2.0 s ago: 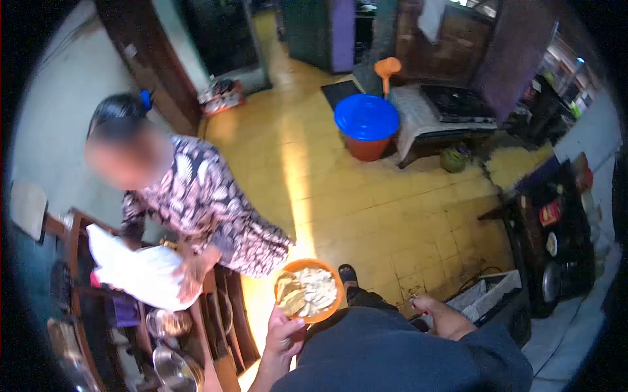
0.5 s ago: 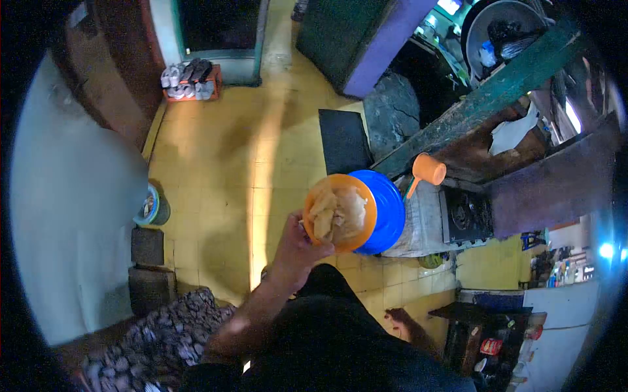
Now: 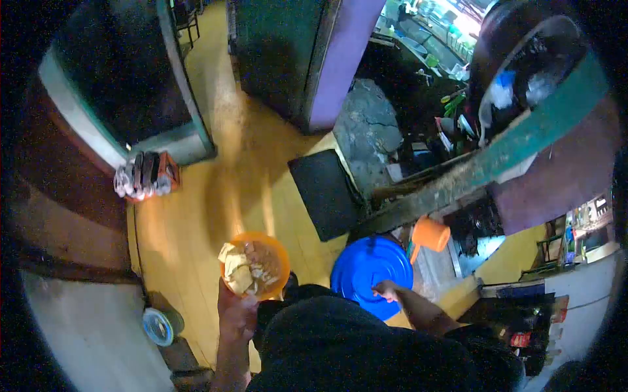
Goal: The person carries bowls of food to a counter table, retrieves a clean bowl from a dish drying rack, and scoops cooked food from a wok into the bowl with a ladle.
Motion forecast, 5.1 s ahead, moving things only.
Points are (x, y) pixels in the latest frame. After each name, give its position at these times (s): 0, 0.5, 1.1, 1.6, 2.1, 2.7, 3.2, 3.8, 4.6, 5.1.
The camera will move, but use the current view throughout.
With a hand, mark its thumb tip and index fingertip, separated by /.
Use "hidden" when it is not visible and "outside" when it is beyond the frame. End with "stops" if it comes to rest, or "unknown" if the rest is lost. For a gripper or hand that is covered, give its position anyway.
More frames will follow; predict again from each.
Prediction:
orange bowl of food: (255, 266) (302, 42) (391, 15) (415, 19) (417, 16) (419, 17) (407, 22) (402, 45) (344, 49) (385, 146)
gray square bowl of vegetable soup: hidden hidden (445, 63) (445, 63) (445, 63) (453, 60) (432, 35) (379, 58) (299, 76) (291, 162)
metal spoon: hidden hidden hidden (431, 43) (444, 50) (442, 42) (441, 34) hidden hidden hidden
left hand: (256, 296)/(236, 260) (295, 43)/(292, 42) (386, 13)/(386, 15) (412, 16)/(411, 19) (418, 15)/(414, 15) (423, 17)/(417, 17) (411, 23)/(402, 21) (406, 43)/(398, 44) (356, 45)/(350, 56) (396, 131)/(394, 157)
right hand: (371, 286)/(372, 292) (362, 131)/(363, 139) (404, 92)/(402, 96) (435, 42)/(433, 44) (448, 45)/(446, 46) (455, 47)/(453, 48) (438, 25)/(437, 26) (401, 25)/(399, 26) (309, 27)/(308, 30) (297, 110)/(296, 114)

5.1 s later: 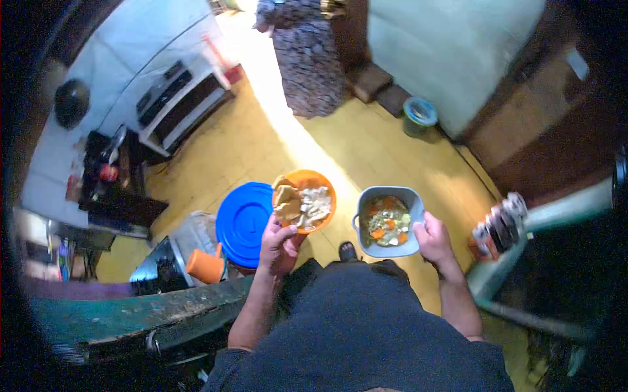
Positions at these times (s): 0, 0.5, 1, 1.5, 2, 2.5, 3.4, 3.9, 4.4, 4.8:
orange bowl of food: (304, 201) (240, 106) (173, 103) (120, 132) (93, 179) (85, 235) (73, 286) (68, 300) (65, 299) (67, 305)
gray square bowl of vegetable soup: (390, 221) (326, 122) (241, 87) (168, 103) (127, 161) (100, 217) (74, 287) (78, 276) (72, 281) (70, 287)
metal spoon: hidden hidden (234, 54) (154, 77) (102, 148) (79, 199) (60, 270) (67, 275) (62, 279) (63, 287)
left hand: (294, 224)/(290, 198) (235, 117)/(230, 114) (171, 108)/(168, 112) (119, 138)/(117, 140) (92, 178)/(94, 184) (84, 236)/(86, 242) (72, 286)/(74, 291) (68, 301)/(70, 304) (64, 301)/(66, 303) (67, 306)/(68, 308)
right hand: (413, 221)/(412, 223) (322, 80)/(321, 82) (221, 59)/(221, 62) (147, 84)/(148, 86) (103, 146)/(103, 149) (77, 209)/(79, 212) (59, 275)/(60, 277) (67, 277)/(67, 277) (62, 281)/(62, 282) (62, 288)/(63, 289)

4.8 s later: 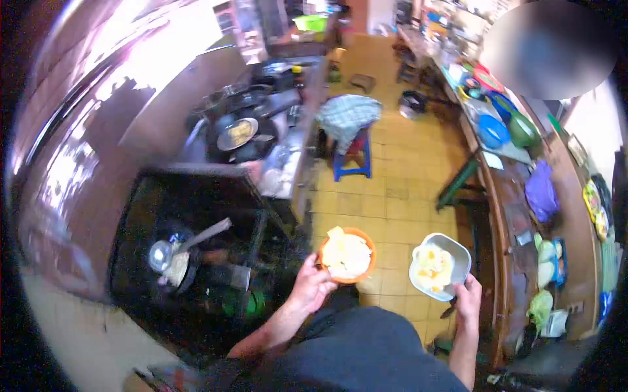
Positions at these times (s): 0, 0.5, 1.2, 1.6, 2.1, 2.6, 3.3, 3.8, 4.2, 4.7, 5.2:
orange bowl of food: (347, 255) (402, 99) (397, 54) (393, 28) (386, 22) (377, 15) (394, 13) (407, 14) (406, 4) (403, 10) (412, 25)
gray square bowl of vegetable soup: (439, 267) (452, 141) (433, 58) (422, 41) (408, 24) (398, 21) (413, 22) (420, 21) (418, 9) (417, 18) (420, 27)
metal spoon: (448, 312) (472, 140) (443, 52) (433, 33) (416, 18) (401, 15) (414, 17) (414, 10) (413, 6) (416, 13) (418, 20)
left hand: (331, 266)/(326, 247) (404, 81)/(402, 80) (396, 39)/(393, 41) (394, 17)/(393, 17) (386, 13)/(384, 14) (374, 6)/(372, 7) (391, 5)/(390, 6) (401, 6)/(401, 7) outside (399, 2)/(399, 3) (410, 17)/(410, 18)
right hand: (456, 280)/(454, 271) (469, 127)/(467, 125) (438, 46)/(437, 45) (428, 29)/(428, 31) (412, 15)/(413, 15) (399, 12)/(400, 13) (414, 14)/(414, 15) (417, 14)/(418, 15) (415, 4)/(415, 4) (416, 11)/(416, 12) (421, 21)/(423, 22)

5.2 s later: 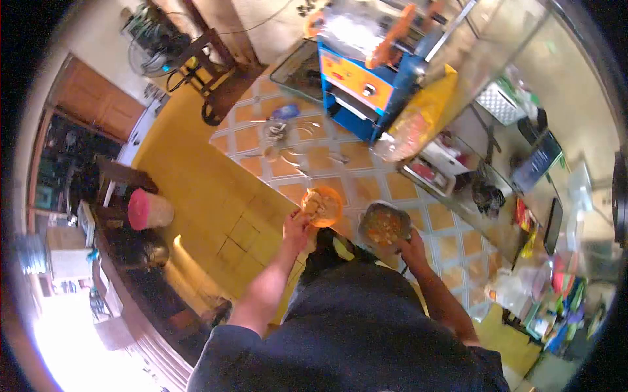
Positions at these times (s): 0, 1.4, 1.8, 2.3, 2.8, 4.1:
orange bowl of food: (322, 207) (339, 163) (339, 163) hidden hidden hidden
gray square bowl of vegetable soup: (385, 227) (377, 181) (377, 181) hidden hidden hidden
metal spoon: (404, 269) hidden hidden outside hidden hidden
left hand: (309, 217)/(301, 206) (331, 256)/(328, 251) (405, 304)/(402, 298) (469, 345)/(469, 341) (510, 365)/(508, 363) unknown
right hand: (400, 238)/(403, 227) (399, 338)/(395, 338) (438, 372)/(433, 369) outside outside unknown

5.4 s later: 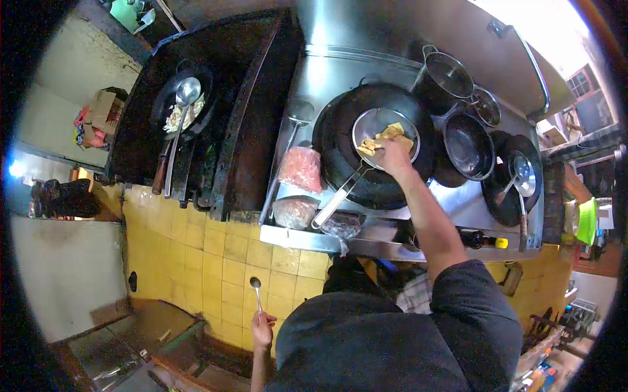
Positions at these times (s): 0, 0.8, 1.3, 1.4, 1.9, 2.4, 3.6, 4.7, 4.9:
metal spoon: (257, 295) (248, 318) (261, 346) (261, 349) (267, 354) (270, 362) (236, 362) hidden hidden
piece of fried food: hidden hidden hidden hidden hidden hidden outside (78, 342) (95, 329)
left hand: (260, 310)/(270, 316) (249, 329)/(259, 332) (264, 355)/(274, 358) (264, 358)/(275, 361) (270, 362)/(281, 364) (275, 369)/(286, 369) (241, 368)/(246, 369) (220, 339)/(223, 336) (211, 342)/(213, 339)
right hand: (377, 150)/(374, 143) (382, 137)/(379, 131) (372, 166)/(380, 159) (373, 164)/(381, 157) (382, 154)/(388, 151) (398, 157)/(399, 150) outside (79, 341)/(78, 343) (94, 330)/(94, 328)

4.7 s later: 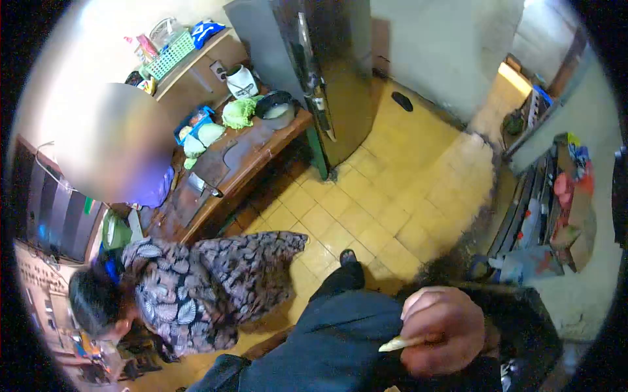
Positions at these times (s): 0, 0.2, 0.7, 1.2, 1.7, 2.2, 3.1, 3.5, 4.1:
metal spoon: hidden hidden (274, 266) (211, 275) (83, 235) hidden hidden hidden hidden
piece of fried food: (404, 343) (407, 216) (355, 166) (304, 134) (229, 152) (197, 160) (193, 144) (265, 101) (474, 94)
left hand: (299, 322)/(300, 325) (299, 301)/(302, 305) (283, 278)/(290, 282) (224, 280)/(222, 279) (94, 242)/(92, 242) (85, 214)/(85, 214) (87, 196)/(85, 198) (205, 159)/(208, 155) (350, 121)/(349, 122)
right hand: (400, 353)/(403, 324) (406, 209)/(409, 200) (352, 156)/(352, 156) (293, 132)/(293, 133) (226, 144)/(227, 143) (196, 153)/(196, 152) (194, 138)/(194, 136) (267, 99)/(267, 96) (475, 98)/(483, 96)

